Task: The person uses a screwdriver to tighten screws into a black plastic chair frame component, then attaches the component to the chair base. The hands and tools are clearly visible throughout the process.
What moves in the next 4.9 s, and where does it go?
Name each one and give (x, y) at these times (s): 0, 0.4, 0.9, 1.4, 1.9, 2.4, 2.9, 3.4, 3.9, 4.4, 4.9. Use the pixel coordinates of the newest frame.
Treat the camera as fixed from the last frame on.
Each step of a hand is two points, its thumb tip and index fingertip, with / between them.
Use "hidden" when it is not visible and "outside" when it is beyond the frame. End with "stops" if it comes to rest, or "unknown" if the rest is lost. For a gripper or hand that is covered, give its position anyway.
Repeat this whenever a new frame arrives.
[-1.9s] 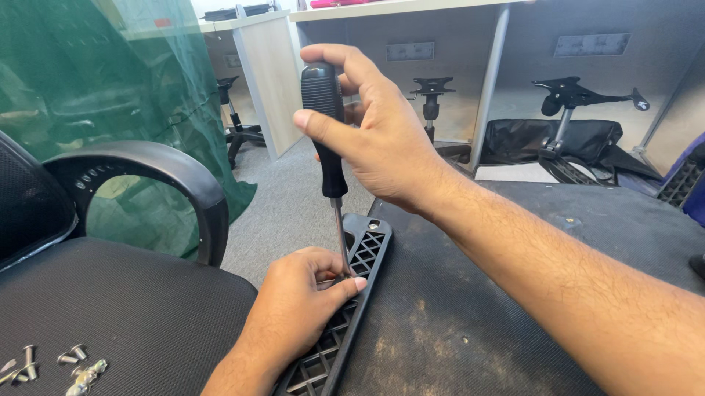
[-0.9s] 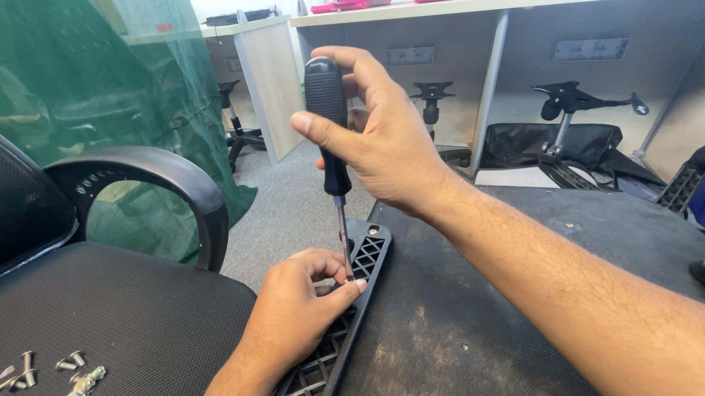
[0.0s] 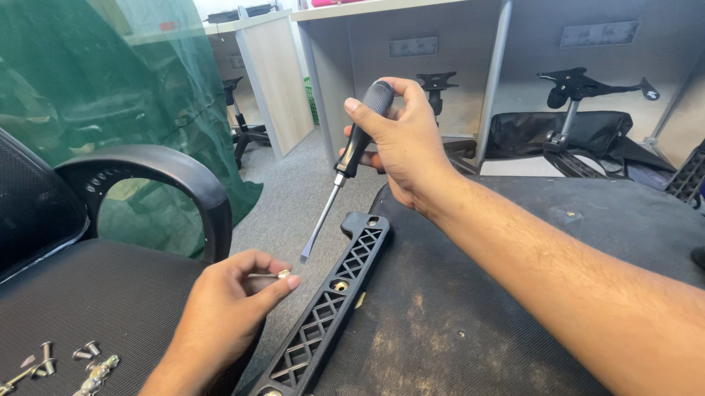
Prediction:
black-handled screwdriver: (346, 168) (343, 178) (340, 180) (334, 187) (338, 179) (335, 181) (359, 165) (385, 144) (381, 146) (375, 148) (371, 154)
black plastic lattice armrest: (328, 305) (328, 305) (328, 305) (328, 305) (328, 305) (328, 305) (328, 305) (328, 305) (347, 300) (344, 303) (341, 308)
silver screw: (271, 275) (173, 297) outside (101, 381) (127, 357) (162, 324) (146, 322) (128, 320) stops
left hand: (297, 278)/(283, 281) (190, 300)/(174, 293) (88, 394)/(64, 386) (115, 390)/(103, 377) (133, 345)/(124, 329) (176, 325)/(170, 311) (265, 248)/(267, 238) (349, 210)/(353, 195) (350, 215)/(366, 211) (349, 219)/(367, 216) (349, 228)/(361, 225)
right hand: (350, 105)/(377, 83) (344, 120)/(372, 98) (339, 121)/(365, 98) (329, 130)/(352, 106) (334, 124)/(355, 104) (331, 125)/(353, 101) (348, 113)/(368, 71) (379, 98)/(408, 51) (378, 105)/(396, 51) (357, 113)/(377, 63) (350, 120)/(368, 70)

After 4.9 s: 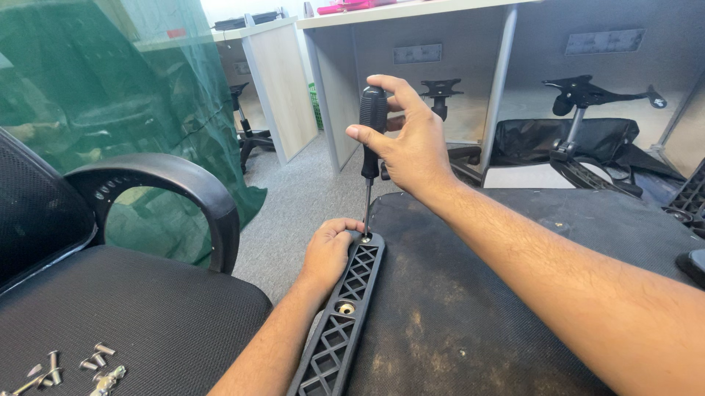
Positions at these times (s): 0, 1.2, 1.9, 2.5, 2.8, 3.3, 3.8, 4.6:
right hand: (349, 131)/(367, 79) (346, 110)/(354, 89) (357, 104)/(349, 89) (334, 147)/(342, 95) (331, 130)/(334, 91) (333, 127)/(338, 98) (335, 114)/(340, 97) (350, 104)/(345, 92)

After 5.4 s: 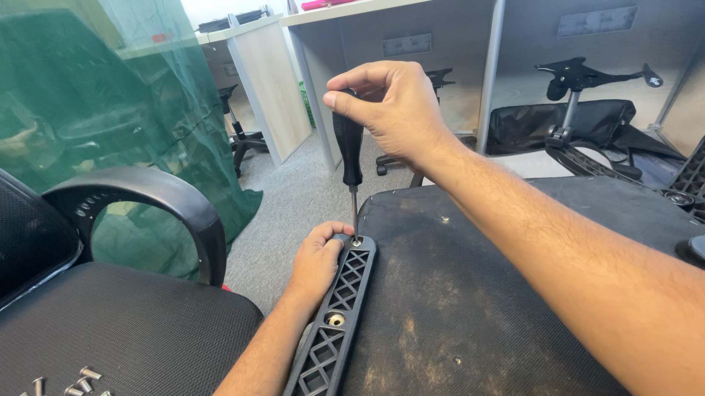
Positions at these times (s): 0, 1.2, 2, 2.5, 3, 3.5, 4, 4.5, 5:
right hand: (329, 99)/(330, 89) (332, 93)/(320, 86) (332, 93)/(326, 85) (336, 92)/(324, 85) (344, 91)/(323, 84) (343, 85)/(325, 81) (329, 92)/(325, 89) stops

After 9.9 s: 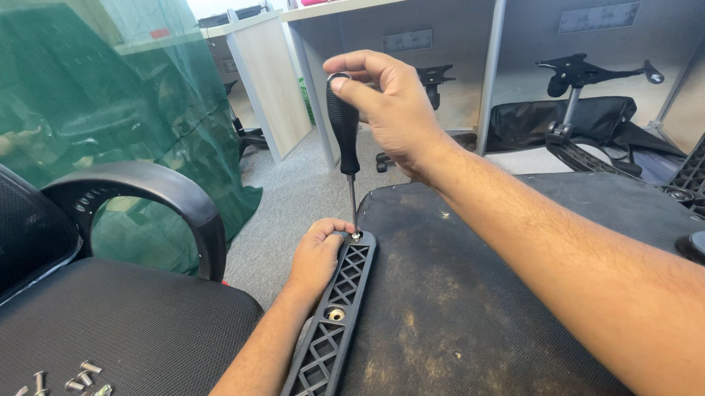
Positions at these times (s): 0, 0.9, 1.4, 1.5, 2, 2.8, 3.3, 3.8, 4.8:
right hand: (335, 85)/(325, 71) (321, 139)/(312, 73) (319, 129)/(326, 66) (319, 132)/(325, 70) (319, 132)/(324, 73) (325, 96)/(324, 84) (318, 100)/(306, 79) (327, 89)/(314, 77) (321, 83)/(308, 72)

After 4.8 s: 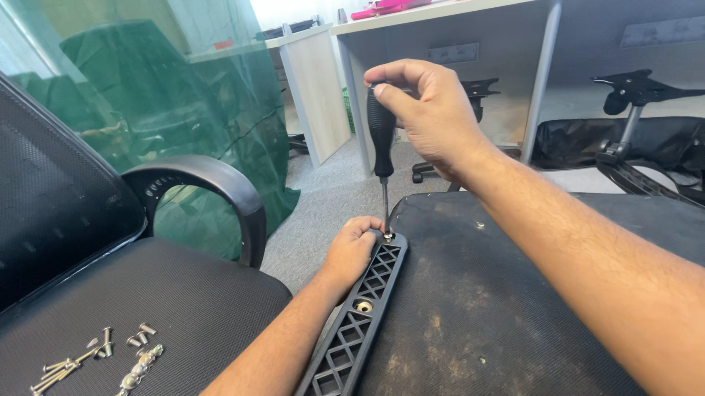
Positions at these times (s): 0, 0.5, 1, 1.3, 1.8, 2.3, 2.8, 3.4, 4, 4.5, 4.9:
left hand: (374, 236)/(385, 234) (380, 232)/(383, 232) (388, 237)/(386, 233) (390, 236)/(387, 233) (394, 236)/(389, 233) (399, 237)/(385, 238) (403, 240)/(389, 231) (396, 238)/(390, 234) stops
right hand: (376, 90)/(365, 80) (363, 128)/(360, 75) (356, 128)/(364, 80) (360, 127)/(369, 77) (376, 119)/(377, 73) (377, 113)/(381, 67) (377, 114)/(380, 68) (370, 122)/(372, 71) (368, 124)/(373, 77) (381, 93)/(376, 76) (378, 101)/(377, 83)

